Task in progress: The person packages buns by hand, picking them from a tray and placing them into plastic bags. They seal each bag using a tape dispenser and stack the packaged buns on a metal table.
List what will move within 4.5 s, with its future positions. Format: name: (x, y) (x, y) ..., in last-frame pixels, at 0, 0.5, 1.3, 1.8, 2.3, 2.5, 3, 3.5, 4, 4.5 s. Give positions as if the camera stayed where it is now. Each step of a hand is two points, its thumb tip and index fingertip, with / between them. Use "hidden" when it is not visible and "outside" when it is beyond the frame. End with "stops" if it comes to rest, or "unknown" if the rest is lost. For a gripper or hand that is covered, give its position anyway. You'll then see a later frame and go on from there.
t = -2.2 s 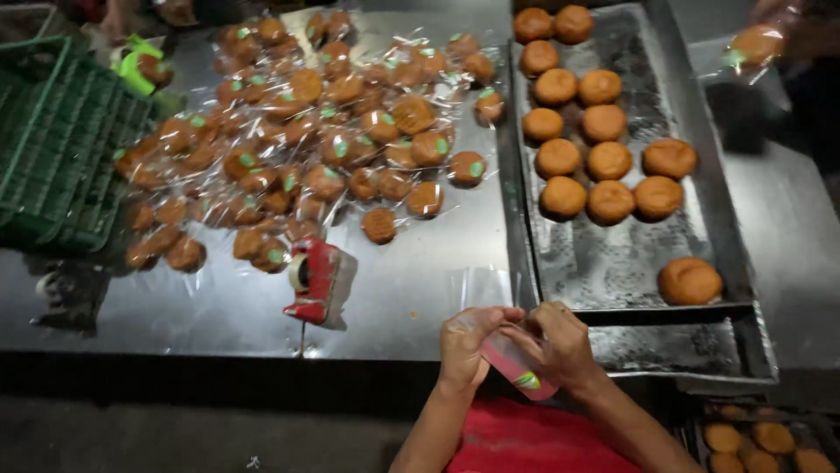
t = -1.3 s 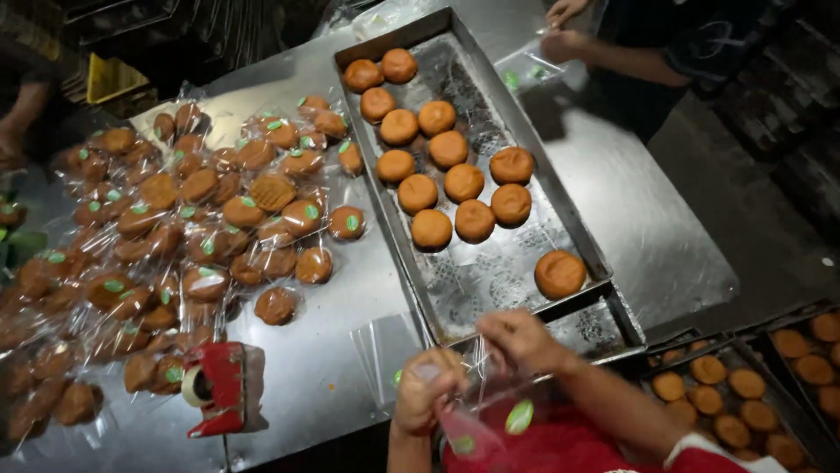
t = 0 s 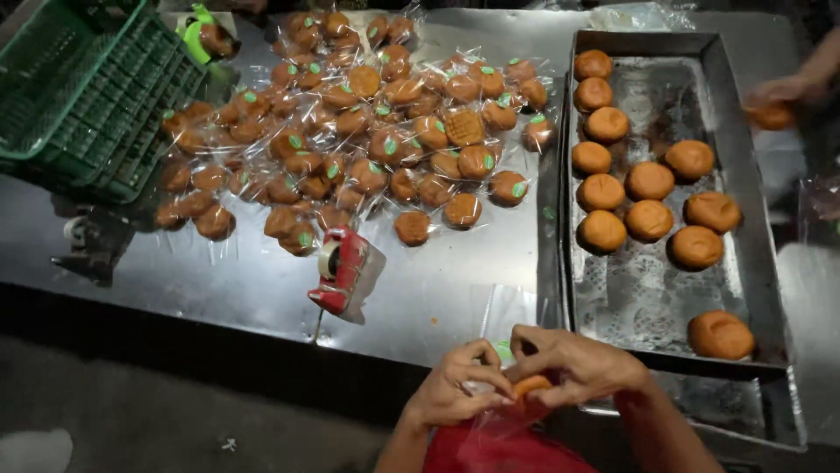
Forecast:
bunch of clear plastic bags: (475, 390) (384, 383) (480, 389) (563, 404) (548, 357) (529, 388) (445, 396) (372, 403) (396, 382) (490, 389)
round golden bun: (530, 390) (462, 367) hidden hidden hidden hidden hidden hidden hidden hidden
large round golden bun: (721, 335) (721, 335) (721, 335) (721, 335) (688, 335) (614, 326) (485, 388) (431, 312) hidden hidden
clear bag with green sticker: (505, 420) (470, 381) hidden hidden hidden hidden hidden hidden hidden hidden
clear bag with green sticker: hidden hidden hidden (618, 422) (578, 373) (586, 383) (473, 414) (439, 317) hidden hidden
clear bag with green sticker: hidden hidden hidden hidden hidden hidden hidden hidden (416, 406) (527, 415)
left hand: (506, 406)/(510, 394) (410, 356)/(403, 329) (495, 342)/(480, 342) (570, 332)/(564, 344) (580, 351)/(572, 344) (570, 387)/(574, 378) (467, 410)/(471, 401) (366, 344)/(366, 326) (388, 326)/(395, 327) (523, 332)/(521, 346)
right hand: (534, 406)/(510, 383) (439, 335)/(443, 342) (493, 360)/(505, 367) (611, 349)/(601, 363) (682, 353)/(686, 328) (622, 348)/(639, 304) (494, 405)/(468, 378) (424, 290)/(430, 284) (401, 358)/(415, 343) (535, 343)/(523, 361)

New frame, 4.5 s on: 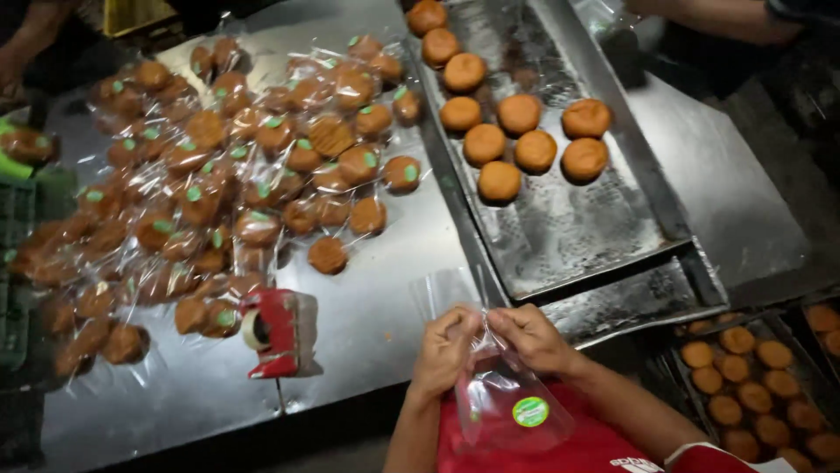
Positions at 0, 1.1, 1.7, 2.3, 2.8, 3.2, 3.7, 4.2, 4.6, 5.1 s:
bunch of clear plastic bags: (467, 388) (433, 403) (343, 444) (377, 425) (456, 408) (484, 335) (501, 350) (415, 415) (353, 461) (387, 434)
round golden bun: (499, 181) (463, 313) (406, 382) hidden hidden hidden hidden hidden hidden hidden
round golden bun: (584, 159) (584, 159) (584, 159) (584, 159) (584, 159) (596, 172) (544, 269) (423, 417) (356, 319) hidden
clear bag with green sticker: (512, 394) (458, 386) (414, 394) hidden hidden hidden hidden hidden hidden hidden
clear bag with green sticker: hidden hidden hidden (397, 396) (506, 410) (526, 326) (538, 361) (434, 441) (362, 317) hidden
left hand: (475, 317)/(480, 330) (460, 355)/(452, 346) (351, 394)/(330, 377) (358, 373)/(363, 374) (452, 346)/(456, 351) (501, 323)/(493, 319) (533, 353)/(532, 341) (427, 404)/(422, 394) (307, 433)/(303, 403) (374, 376)/(369, 387)
right hand: (493, 318)/(490, 340) (488, 306)/(464, 288) (367, 372)/(379, 372) (377, 382)/(381, 368) (477, 338)/(486, 360) (591, 165)/(611, 155) (554, 274)/(546, 230) (443, 408)/(419, 393) (340, 316)/(350, 306) (379, 397)/(378, 391)

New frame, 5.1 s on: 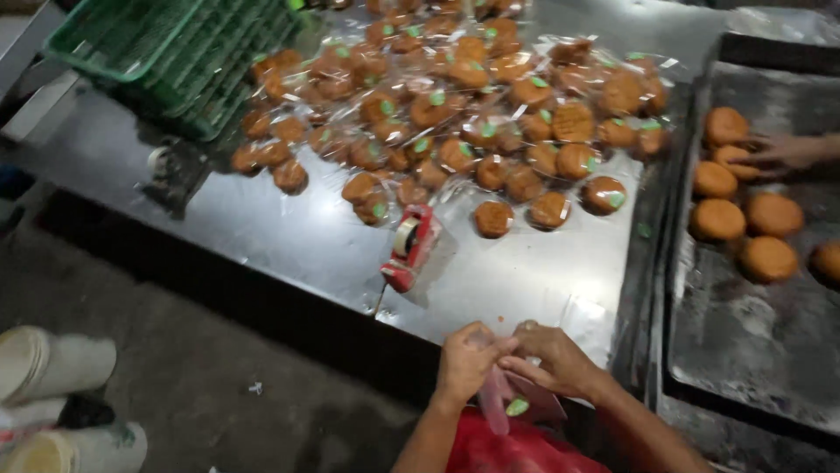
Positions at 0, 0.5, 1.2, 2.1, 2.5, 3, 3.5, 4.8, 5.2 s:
bunch of clear plastic bags: (495, 397) (610, 444) (685, 420) (670, 415) (592, 405) (506, 394) (431, 385) (638, 391) (625, 395)
round golden bun: (769, 259) (769, 259) (769, 259) (772, 317) (666, 352) (499, 403) (384, 116) hidden hidden
dented golden bun: (828, 260) (828, 260) (828, 260) (828, 260) (828, 260) (828, 260) hidden (809, 258) (744, 317)
clear bag with green sticker: (532, 398) (660, 453) (745, 422) (728, 428) (635, 402) (490, 421) (384, 116) hidden hidden
clear bag with green sticker: hidden hidden hidden hidden hidden hidden hidden (681, 397) (652, 395)
left hand: (511, 341)/(496, 347) (612, 377)/(613, 393) (717, 389)/(706, 382) (711, 410)/(712, 399) (617, 385)/(618, 374) (508, 380)/(511, 367) (404, 325)/(423, 325) (673, 374)/(665, 366) (662, 388)/(664, 379)
right hand: (512, 362)/(511, 356) (656, 380)/(647, 409) outside (749, 321)/(770, 297) (664, 377)/(670, 336) (517, 421)/(500, 396) (462, 233)/(462, 214) (812, 255)/(835, 232) (739, 327)/(762, 319)

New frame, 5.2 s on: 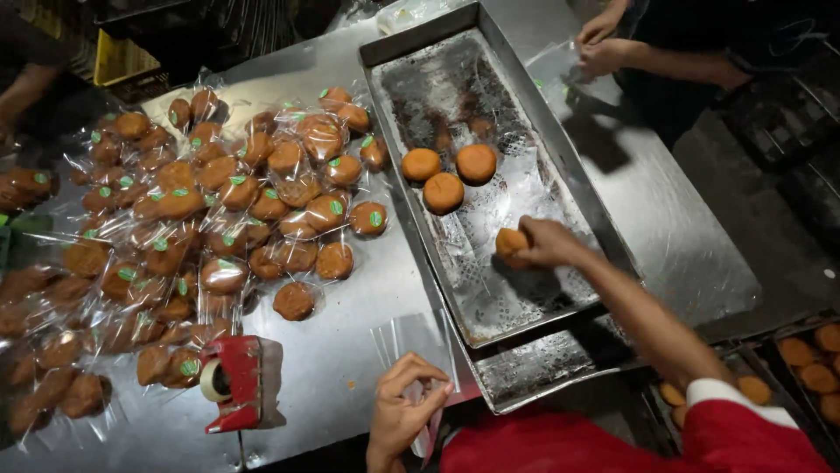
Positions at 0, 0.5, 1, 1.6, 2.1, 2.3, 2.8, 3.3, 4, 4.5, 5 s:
bunch of clear plastic bags: (423, 420) outside outside outside outside (407, 450) (406, 425) outside outside outside outside
dented golden bun: (513, 244) (387, 411) (351, 455) hidden hidden hidden hidden hidden hidden hidden hidden
round golden bun: (444, 192) (444, 192) (444, 192) (444, 192) (444, 192) (444, 192) (416, 234) (396, 411) (216, 310) hidden hidden
bun in clear bag: hidden hidden hidden hidden hidden hidden hidden (337, 356) (337, 356) (341, 351) outside
clear bag with green sticker: (444, 401) outside outside hidden hidden hidden hidden hidden hidden hidden hidden
clear bag with green sticker: hidden hidden hidden outside (429, 446) (456, 401) (425, 398) outside (195, 323) hidden hidden
left hand: (448, 387)/(444, 378) (365, 459)/(359, 450) outside/(239, 467) (287, 444)/(284, 450) (359, 413)/(366, 427) (408, 390)/(404, 398) (425, 385)/(416, 375) (378, 443)/(371, 432) outside/(226, 469) outside outside/(237, 465)
right hand: (509, 260)/(522, 239) (392, 431)/(366, 406) (281, 469)/(297, 461) outside/(293, 463) (418, 375)/(429, 394) (444, 246)/(444, 240) (429, 238)/(428, 204) (386, 421)/(358, 408) (244, 341)/(250, 332) (355, 353)/(349, 350) (250, 405)/(234, 385)

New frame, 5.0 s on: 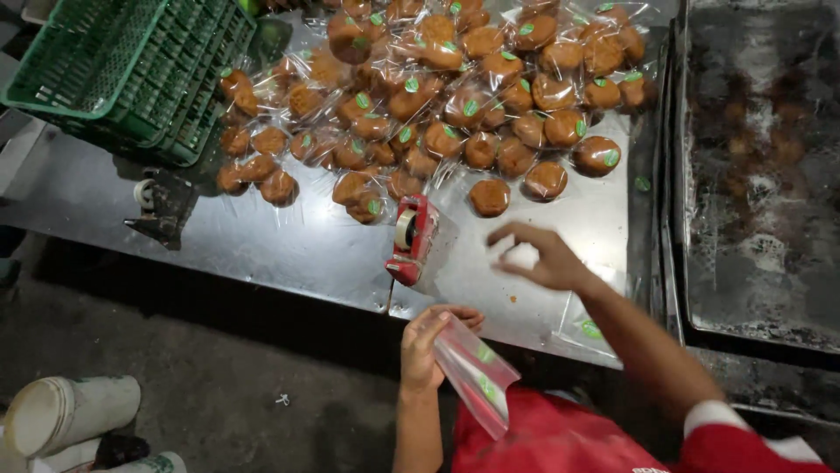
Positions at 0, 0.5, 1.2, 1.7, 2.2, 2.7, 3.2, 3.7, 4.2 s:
bunch of clear plastic bags: (475, 374) (576, 391) (769, 397) (788, 416) outside outside outside hidden hidden
left hand: (444, 314)/(460, 311) (599, 357)/(611, 363) outside (804, 371)/(795, 370) outside outside outside outside outside
right hand: (498, 267)/(490, 241) (569, 364)/(544, 356) (732, 405)/(696, 386) (816, 399)/outside outside outside outside outside outside

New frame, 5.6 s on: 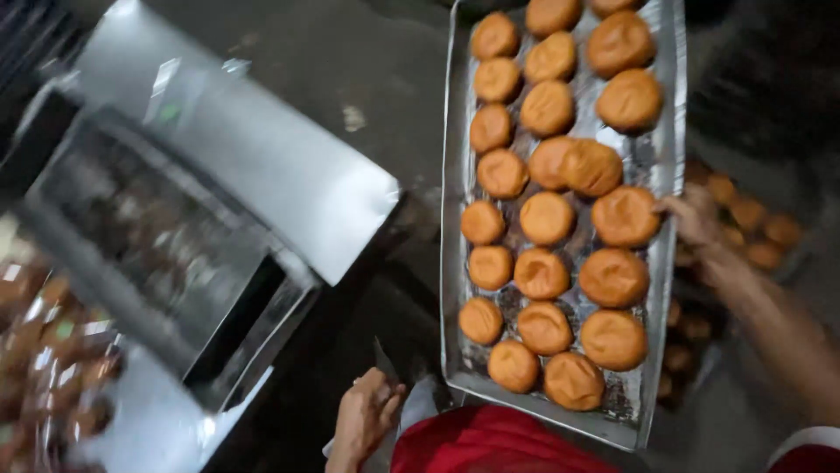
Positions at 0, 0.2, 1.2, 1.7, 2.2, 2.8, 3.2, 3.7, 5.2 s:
bunch of clear plastic bags: hidden hidden outside (32, 465) (29, 454) outside outside outside outside
metal baking tray of buns: (558, 204) (509, 159) (231, 210) (206, 195) stops
dented golden bun: (541, 273) (541, 273) (541, 273) (191, 245) (100, 347) outside outside outside hidden
round golden bun: (480, 319) (480, 319) (480, 319) (480, 319) (480, 319) (480, 319) (480, 319) (480, 319) (245, 305)
clear bag with green sticker: (386, 365) (328, 386) outside (31, 414) (49, 443) outside outside outside hidden
left hand: (399, 390)/(390, 384) (339, 405)/(329, 407) outside (58, 422)/(38, 431) (50, 434)/(34, 433) outside outside outside outside/(42, 464)
right hand: (659, 201)/(657, 202) (607, 139)/(600, 146) (226, 149)/(241, 147) (198, 251)/(185, 220) (106, 337)/(76, 313) outside outside outside (87, 382)/(76, 339)

